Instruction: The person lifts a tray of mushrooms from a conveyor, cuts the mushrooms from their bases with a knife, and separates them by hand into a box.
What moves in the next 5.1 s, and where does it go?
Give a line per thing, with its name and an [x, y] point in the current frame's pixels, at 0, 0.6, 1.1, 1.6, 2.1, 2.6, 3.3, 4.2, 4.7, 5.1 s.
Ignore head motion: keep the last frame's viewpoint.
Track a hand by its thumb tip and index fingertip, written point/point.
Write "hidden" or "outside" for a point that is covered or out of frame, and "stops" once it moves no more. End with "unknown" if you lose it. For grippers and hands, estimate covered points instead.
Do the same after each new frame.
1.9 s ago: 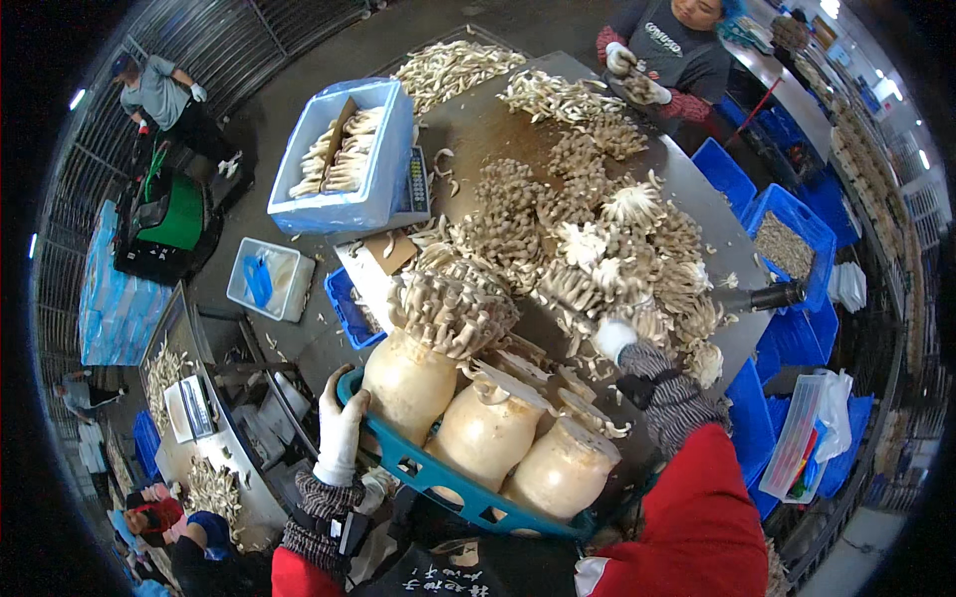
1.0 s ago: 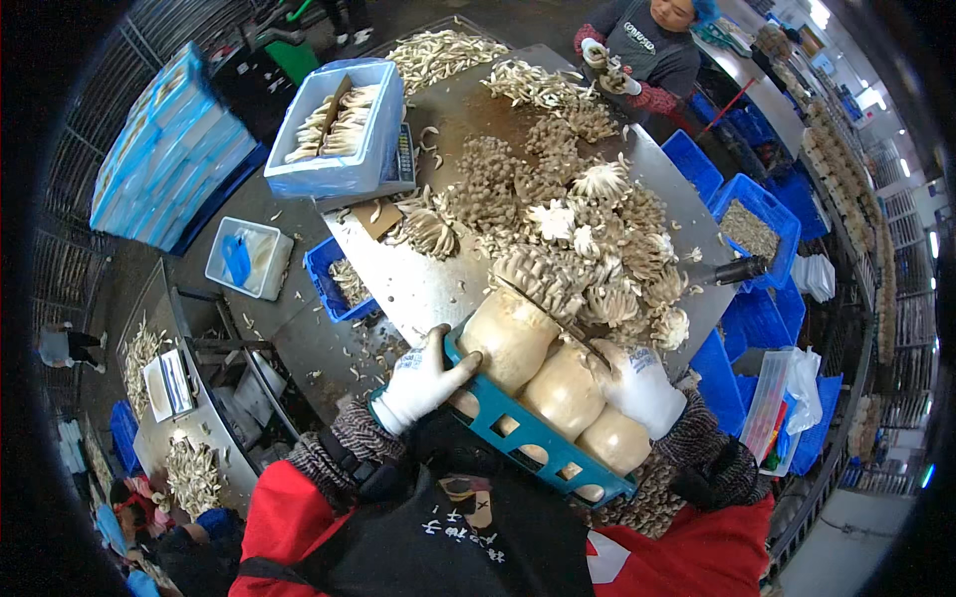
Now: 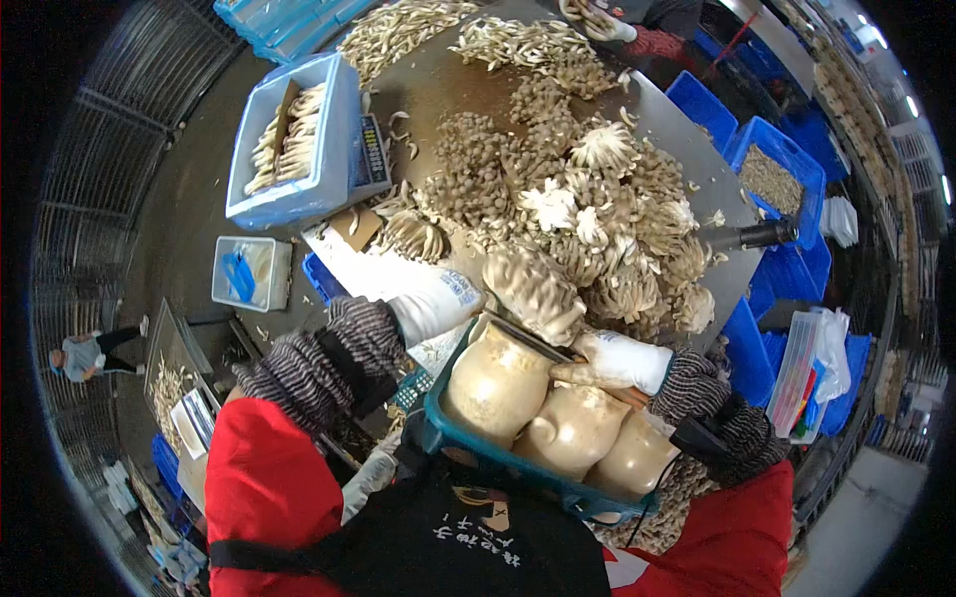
teal tray of mushroom bottles: [553, 418] [554, 424] [550, 418] [553, 415] [560, 405] [551, 404] [557, 409] [553, 390] [545, 426] [523, 432]
wooden-handled cleaver: [541, 340] [549, 341] [546, 337] [551, 333] [557, 298] [537, 311] [539, 305] [531, 309] [643, 381] [655, 416]
large mushroom cluster: [533, 294] [525, 281] [523, 278] [532, 282] [564, 264] [529, 205] [539, 186] stops
left hand: [468, 299]/[464, 294] [478, 302]/[481, 297] [475, 303]/[476, 298] [475, 295]/[476, 294] [477, 270]/[480, 268] [476, 286]/[478, 284] [479, 287]/[479, 287] [459, 320]/[455, 288] [420, 428]/[415, 391] [397, 461]/[406, 454]
right hand: [561, 377]/[581, 355] [579, 370]/[577, 342] [576, 364]/[573, 341] [575, 356]/[580, 335] [578, 328]/[581, 307] [576, 337]/[573, 312] [564, 322]/[570, 308] [554, 320]/[568, 317] [648, 422]/[672, 415] [630, 453]/[629, 446]

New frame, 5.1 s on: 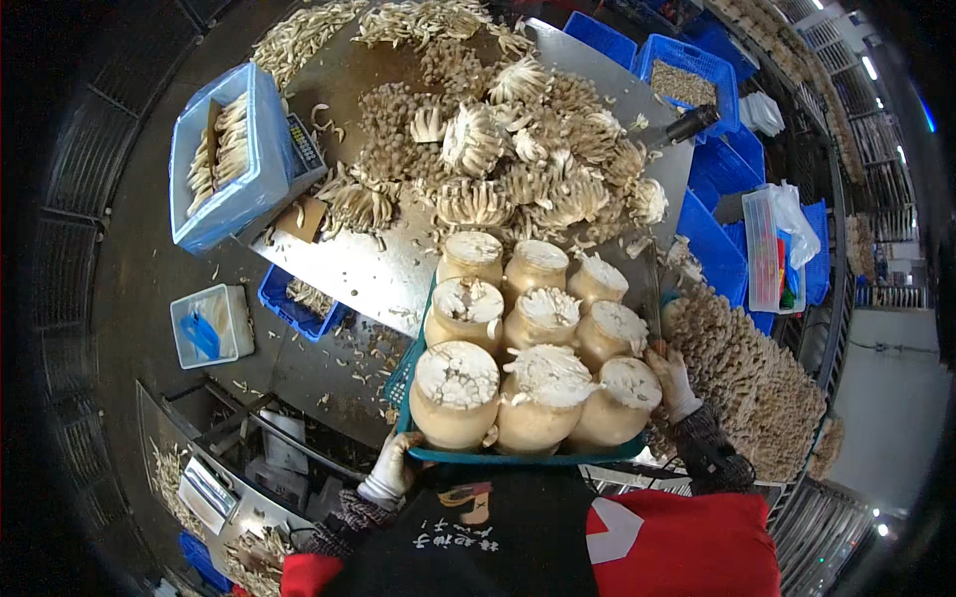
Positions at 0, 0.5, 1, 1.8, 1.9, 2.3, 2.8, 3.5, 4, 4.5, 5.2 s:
teal tray of mushroom bottles: [535, 355] [508, 314] [492, 312] [492, 312] [492, 312] [492, 312] [492, 312] [492, 312] [487, 309] [530, 390] [623, 574]
wooden-handled cleaver: [654, 306] [626, 337] [601, 331] [593, 334] stops
left hand: [415, 437]/[422, 428] [381, 351]/[407, 347] [401, 321]/[398, 312] [498, 400]/[517, 351] [499, 395]/[512, 350] [506, 373]/[511, 361] [351, 345]/[363, 352] [302, 297]/[307, 299] [413, 209]/[427, 217] [487, 244]/[472, 230] [632, 549]/[642, 533]
right hand: [644, 351]/[640, 346] [610, 362]/[609, 361] [574, 369]/[588, 369] [551, 355]/[583, 325] [552, 354]/[565, 341] [573, 253]/[582, 250] [520, 312]/[510, 303] [494, 311]/[506, 293] [545, 368]/[547, 366] [479, 424]/[475, 427] [532, 487]/[522, 480]

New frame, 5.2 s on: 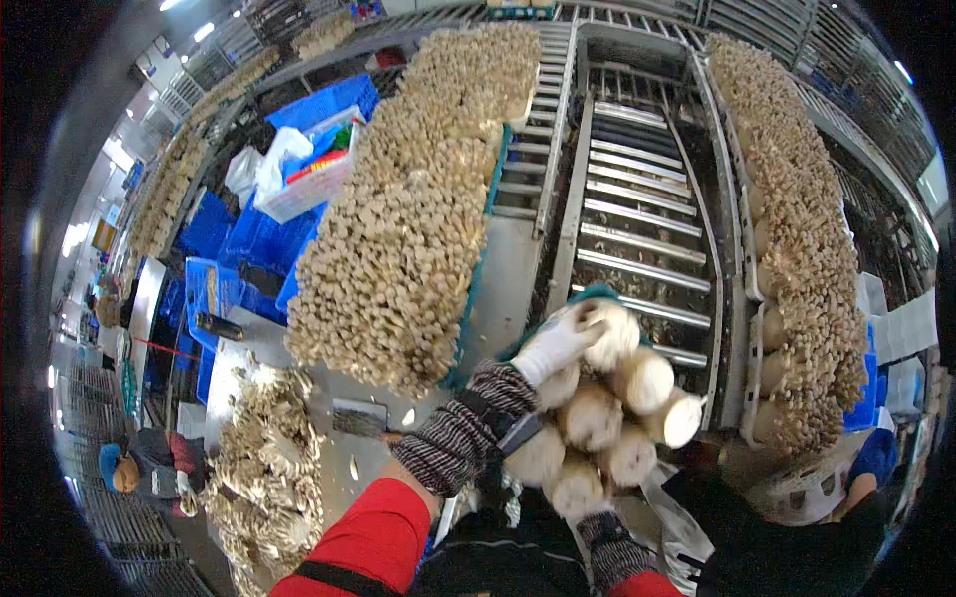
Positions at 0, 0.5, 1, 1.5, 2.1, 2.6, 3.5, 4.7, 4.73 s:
teal tray of mushroom bottles: [595, 406] [427, 334] [427, 334] [427, 334] hidden hidden hidden hidden hidden
small mushroom cluster: [332, 592] [332, 592] [332, 592] [332, 592] [329, 584] [357, 585] [354, 585] [364, 581] [366, 581]
left hand: [604, 332]/[587, 307] [457, 519]/[451, 513] [475, 594]/[473, 593] [439, 587]/[439, 584] [352, 592]/[319, 579] [351, 581]/[348, 575] [339, 576]/[335, 572] [370, 578]/[365, 569] [370, 578]/[365, 568]
right hand: [554, 454]/[555, 458] [618, 355]/[629, 357] [555, 344]/[568, 340] [478, 513]/[474, 501] [375, 540]/[356, 527] [365, 577]/[350, 565] [340, 567]/[338, 564] [344, 571]/[347, 573] [343, 570]/[347, 573]

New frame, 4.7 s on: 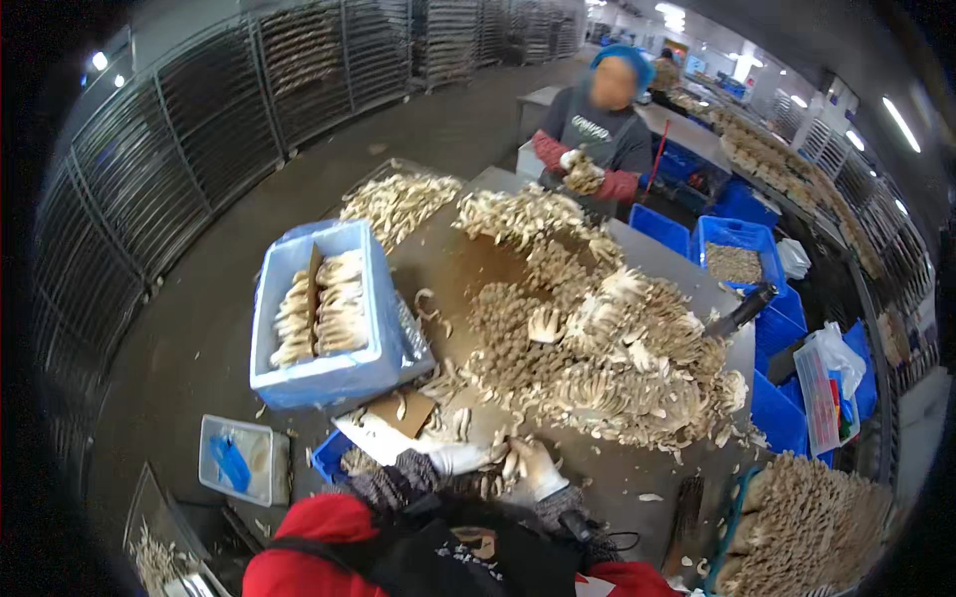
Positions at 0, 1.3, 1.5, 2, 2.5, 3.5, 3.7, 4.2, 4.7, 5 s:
small mushroom cluster: [496, 472] [452, 473] [464, 466] [472, 468] [486, 477] [536, 491] [527, 487] [525, 479] [533, 465] [530, 465]
left hand: [478, 453]/[490, 445] [415, 449]/[420, 451] [460, 448]/[459, 430] [439, 429]/[437, 427] [394, 462]/[388, 451] [409, 466]/[409, 456] [396, 471]/[392, 452] [513, 435]/[512, 425] [507, 434]/[513, 421] [519, 443]/[522, 427]
right hand: [513, 440]/[504, 441] [443, 469]/[440, 440] [465, 440]/[468, 425] [479, 455]/[483, 421] [481, 472]/[489, 445] [556, 471]/[574, 455] [549, 450]/[557, 435] [527, 442]/[534, 424] [522, 441]/[530, 424] [529, 438]/[533, 425]

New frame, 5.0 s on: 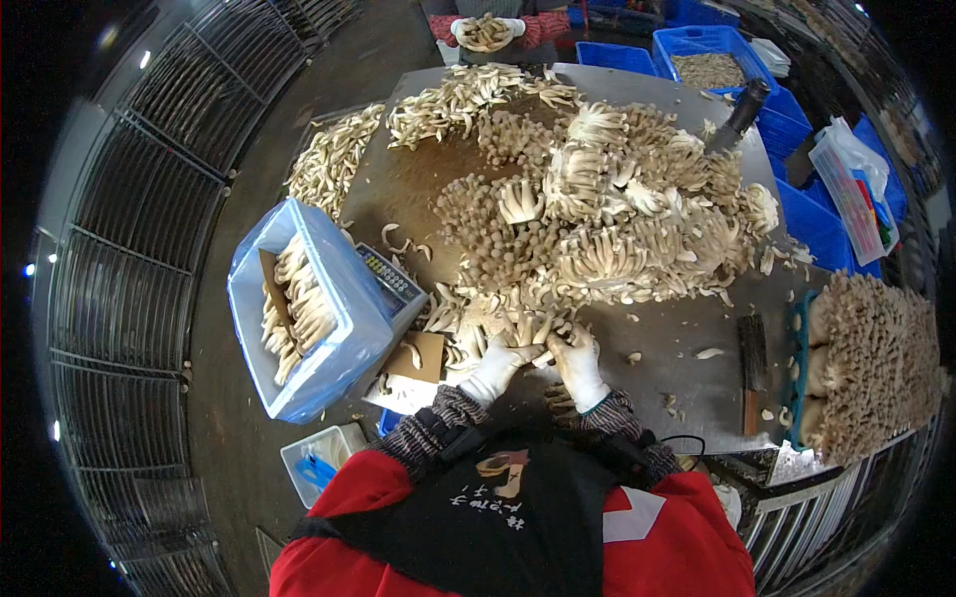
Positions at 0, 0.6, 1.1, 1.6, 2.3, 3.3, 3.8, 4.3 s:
small mushroom cluster: [556, 373] [564, 383] [558, 384] [572, 391] [567, 344] [540, 324] [546, 323] [536, 333]
left hand: [541, 345]/[539, 325] [541, 337]/[537, 322] [530, 336]/[530, 332] [491, 352]/[482, 317] [547, 348]/[530, 307] [533, 342]/[529, 305] [533, 338]/[527, 299] [534, 350]/[521, 308]
right hand: [552, 333]/[550, 317] [554, 334]/[552, 327] [546, 332]/[545, 321] [562, 350]/[583, 313] [599, 330]/[581, 317] [549, 330]/[558, 312] [565, 326]/[584, 301] [539, 341]/[547, 321]

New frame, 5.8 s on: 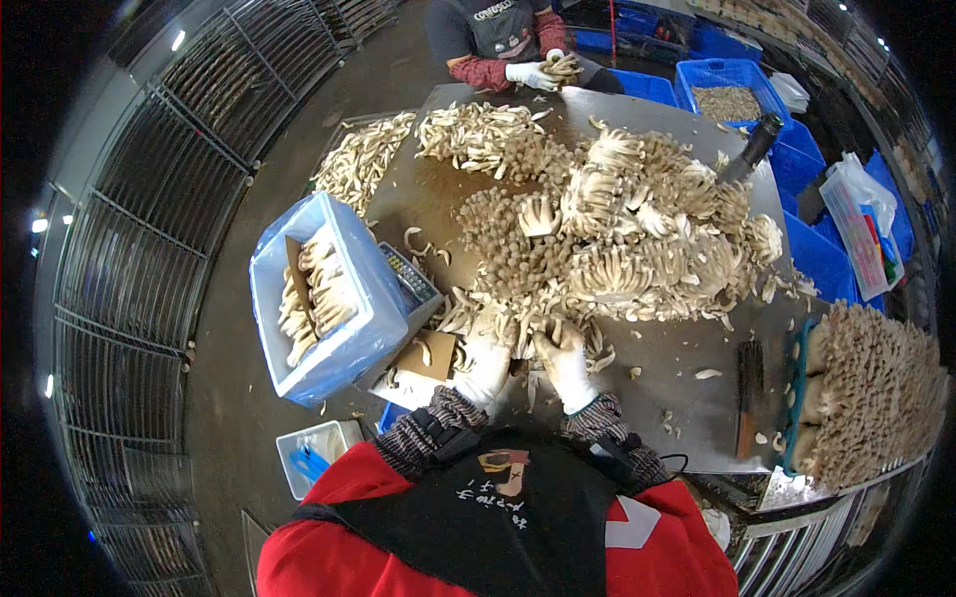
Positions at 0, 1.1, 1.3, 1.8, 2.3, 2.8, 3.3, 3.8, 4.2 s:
small mushroom cluster: [529, 331] [513, 347] [526, 341] [555, 350] [555, 350] [555, 350] [555, 350] [560, 357] [521, 372]
left hand: [512, 323]/[513, 308] [502, 352]/[504, 334] [502, 347]/[510, 335] [484, 329]/[491, 334] [492, 346]/[491, 348] [488, 323]/[482, 312] [507, 319]/[497, 305] [533, 350]/[523, 304] [494, 355]/[532, 359]
right hand: [530, 337]/[536, 318] [510, 347]/[516, 327] [519, 353]/[519, 335] [564, 378]/[583, 361] [575, 405]/[580, 390] [578, 402]/[584, 385] [619, 373]/[627, 368] [593, 352]/[614, 348] [519, 379]/[536, 358]

